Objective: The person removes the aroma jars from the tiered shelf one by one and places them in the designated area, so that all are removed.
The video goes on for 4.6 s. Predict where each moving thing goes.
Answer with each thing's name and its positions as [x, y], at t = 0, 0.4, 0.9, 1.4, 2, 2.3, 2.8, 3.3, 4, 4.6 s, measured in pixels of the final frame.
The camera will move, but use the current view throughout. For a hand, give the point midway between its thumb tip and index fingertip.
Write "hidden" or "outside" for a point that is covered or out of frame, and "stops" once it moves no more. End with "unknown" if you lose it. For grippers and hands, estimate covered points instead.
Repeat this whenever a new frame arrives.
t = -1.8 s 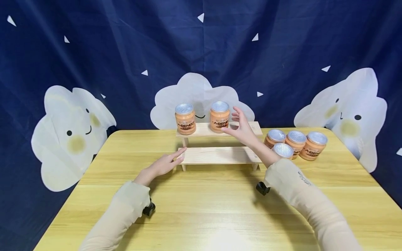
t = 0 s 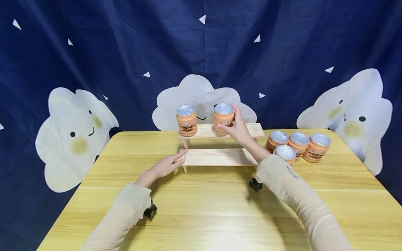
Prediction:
orange aroma jar with silver lid: [224, 119] [229, 120] [245, 122] [265, 125] [291, 137] [305, 142] [316, 150] [307, 162] stops
right hand: [225, 114] [230, 115] [247, 118] [268, 122] [295, 132] [309, 136] [319, 145] [309, 157] stops

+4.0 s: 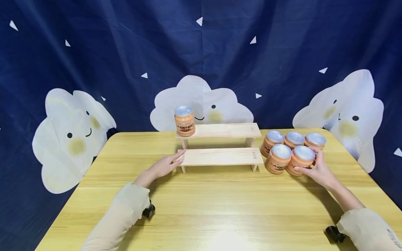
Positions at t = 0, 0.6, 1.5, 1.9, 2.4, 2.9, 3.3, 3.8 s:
right hand: [303, 157] [302, 157] [291, 132] [264, 122] [239, 120] [215, 117] [201, 112] [195, 109]

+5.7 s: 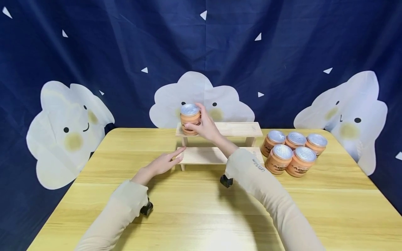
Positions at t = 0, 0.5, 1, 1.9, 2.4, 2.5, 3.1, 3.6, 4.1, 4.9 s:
orange aroma jar with silver lid: [190, 120] [201, 119] [217, 119] [242, 118] [252, 119] [254, 120] [277, 121] [301, 128] [328, 136] [333, 153]
right hand: [189, 113] [200, 113] [217, 112] [244, 113] [255, 114] [257, 114] [281, 116] [306, 122] [333, 131] [338, 149]

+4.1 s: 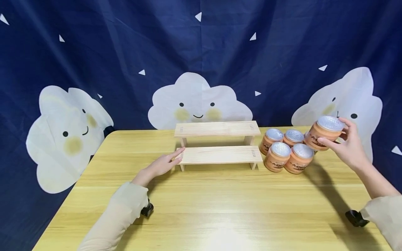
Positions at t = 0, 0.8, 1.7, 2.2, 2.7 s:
orange aroma jar with silver lid: [324, 133] [330, 149] [322, 159] stops
right hand: [329, 127] [335, 145] [328, 154] [326, 157] [326, 157]

